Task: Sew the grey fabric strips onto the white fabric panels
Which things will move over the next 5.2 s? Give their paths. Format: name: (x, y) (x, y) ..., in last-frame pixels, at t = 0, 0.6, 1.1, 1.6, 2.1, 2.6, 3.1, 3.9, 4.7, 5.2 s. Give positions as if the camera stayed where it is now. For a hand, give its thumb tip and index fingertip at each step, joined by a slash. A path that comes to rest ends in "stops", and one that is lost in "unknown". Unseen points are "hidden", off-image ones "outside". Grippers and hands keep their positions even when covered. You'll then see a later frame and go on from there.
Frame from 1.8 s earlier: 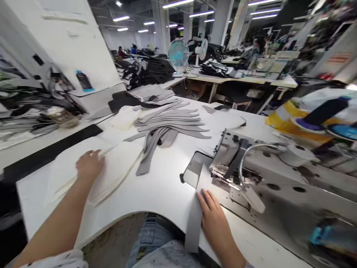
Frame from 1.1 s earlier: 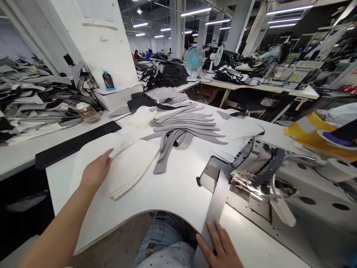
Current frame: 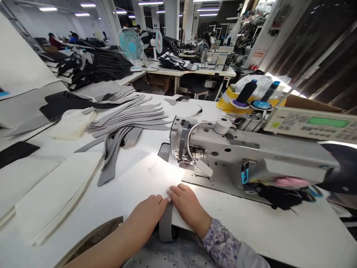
grey fabric strip: (166, 222) (169, 220) (168, 217) (168, 217) (166, 212) (168, 207) (167, 216) (168, 212) (170, 187) (174, 178)
white fabric panel: (148, 182) (151, 205) (152, 200) (152, 201) (152, 195) (157, 190) (156, 165) (155, 150) (157, 141) (159, 135)
left hand: (153, 216)/(166, 206) (168, 172)/(165, 166) (167, 166)/(164, 165) (167, 167)/(164, 165) (170, 161)/(170, 160) (170, 156)/(171, 156) (166, 186)/(166, 191) (164, 181)/(170, 181) (169, 171)/(169, 174) (171, 169)/(174, 170)
right hand: (171, 196)/(166, 192) (170, 196)/(167, 193) (169, 193)/(168, 187) (169, 195)/(168, 189) (173, 186)/(170, 184) (173, 180)/(170, 177) (166, 212)/(163, 196) (166, 209)/(164, 194) (166, 203)/(165, 192) (164, 193)/(164, 183)

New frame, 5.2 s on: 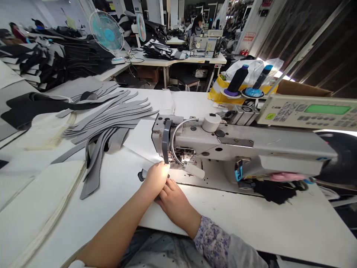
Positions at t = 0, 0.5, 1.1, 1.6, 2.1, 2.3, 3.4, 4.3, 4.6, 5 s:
grey fabric strip: (166, 181) (163, 181) (167, 171) (166, 114) (170, 109) stops
white fabric panel: (144, 138) (146, 136) (148, 133) (149, 126) (153, 123) stops
grey fabric strip: hidden hidden hidden (116, 140) (116, 140) (115, 143) (165, 212) (155, 209) (155, 211) (158, 216)
left hand: (161, 172)/(166, 172) (160, 172)/(166, 169) (162, 168)/(165, 171) (162, 160)/(165, 160) (159, 149)/(160, 146) (124, 149)/(119, 144) (164, 179)/(166, 170) (164, 163)/(165, 158) (135, 168)/(138, 164) outside
right hand: (155, 200)/(155, 189) (163, 196)/(159, 191) (165, 185)/(161, 181) (167, 184)/(161, 180) (170, 187)/(161, 183) (167, 188)/(161, 184) (166, 213)/(156, 203) (164, 192)/(154, 181) (162, 198)/(154, 181) (170, 198)/(155, 185)

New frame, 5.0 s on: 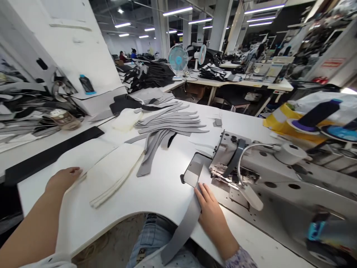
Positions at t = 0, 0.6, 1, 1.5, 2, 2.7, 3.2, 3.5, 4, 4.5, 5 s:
grey fabric strip: (189, 220) (196, 206) (197, 203) (195, 205) (196, 228) (188, 232) (187, 230) (186, 229) (185, 224) (189, 220) (192, 221)
white fabric panel: (81, 160) (86, 170) (104, 167) (123, 179) (195, 220) (202, 206) (201, 203) (203, 202) (200, 198) (205, 190) (201, 168)
left hand: (86, 165)/(77, 170) (96, 181)/(106, 171) (112, 186)/(114, 187) (131, 179)/(135, 175) (195, 190)/(197, 193) (203, 175)/(196, 171) (202, 173)/(197, 170) (203, 173)/(200, 168) unknown
right hand: (206, 209)/(195, 189) (190, 242)/(177, 233) (182, 243)/(185, 240) (193, 236)/(186, 222) (196, 218)/(193, 212) (198, 209)/(196, 198) (196, 207)/(196, 196) (196, 207)/(196, 196) (201, 202)/(197, 197) (204, 193)/(200, 188) (203, 206)/(201, 200)

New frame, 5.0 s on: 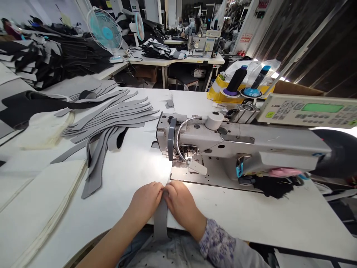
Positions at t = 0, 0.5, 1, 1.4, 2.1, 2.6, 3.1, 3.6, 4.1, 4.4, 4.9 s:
grey fabric strip: (161, 214) (164, 212) (163, 199) (163, 193) (166, 179) (165, 179) (168, 171) (180, 111) (184, 109) stops
white fabric panel: (142, 167) (142, 155) (141, 147) (142, 141) (143, 136) (144, 136) (144, 136) (153, 125) (162, 109) (166, 107) (166, 107)
grey fabric strip: hidden hidden hidden hidden hidden hidden hidden (111, 140) (111, 140) (110, 142) (160, 202)
left hand: (158, 190)/(160, 194) (159, 176)/(164, 180) (154, 179)/(158, 181) (159, 173)/(162, 176) (163, 168)/(167, 168) (162, 168)/(168, 166) (163, 167)/(167, 169) (163, 158)/(165, 157) (153, 142)/(151, 137) (118, 144)/(104, 140) (159, 215)/(161, 197)
right hand: (166, 196)/(163, 191) (165, 211)/(163, 204) (163, 205)/(160, 195) (161, 206)/(160, 193) (163, 192)/(160, 185) (167, 193)/(163, 191) (167, 184)/(164, 181) (170, 182)/(163, 175) (172, 184)/(164, 178) (170, 184)/(162, 178) (168, 192)/(158, 186)

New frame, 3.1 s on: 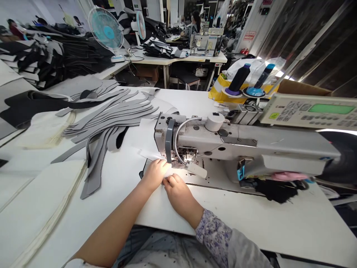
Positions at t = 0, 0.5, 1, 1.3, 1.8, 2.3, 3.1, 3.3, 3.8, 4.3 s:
grey fabric strip: (167, 173) (180, 112) (185, 110) stops
white fabric panel: (144, 137) (152, 125) (162, 110) (167, 106) stops
grey fabric strip: hidden (111, 141) (111, 141) (109, 143) (159, 205) (164, 206) (161, 203) (161, 204) (165, 208) (165, 199)
left hand: (163, 169)/(166, 170) (163, 159)/(165, 158) (152, 143)/(151, 138) (117, 145)/(104, 140) (157, 219)/(160, 199) (165, 174)/(167, 165) (165, 165)/(167, 161) (151, 169)/(153, 165) outside outside
right hand: (166, 186)/(163, 183) (169, 184)/(162, 177) (171, 186)/(163, 180) (170, 186)/(161, 180) (167, 194)/(157, 188) (173, 209)/(160, 198) (172, 195)/(160, 184) (174, 194)/(160, 182) (177, 196)/(162, 186) (168, 235)/(143, 242)

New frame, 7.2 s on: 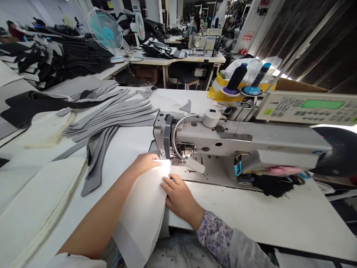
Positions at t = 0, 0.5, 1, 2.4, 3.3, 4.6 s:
grey fabric strip: (165, 222) (164, 221) (158, 217) (160, 215) (161, 192) (167, 175)
white fabric panel: (143, 208) (143, 206) (143, 198) (138, 154) (139, 140) (144, 133)
left hand: (159, 164)/(155, 165) (160, 161)/(160, 159) (161, 157)/(158, 155) (154, 180)/(161, 179) (159, 173)/(163, 174) (163, 166)/(168, 167)
right hand: (168, 196)/(160, 187) (167, 190)/(161, 183) (164, 184)/(159, 178) (161, 209)/(158, 198) (160, 203)/(156, 191) (164, 187)/(158, 184)

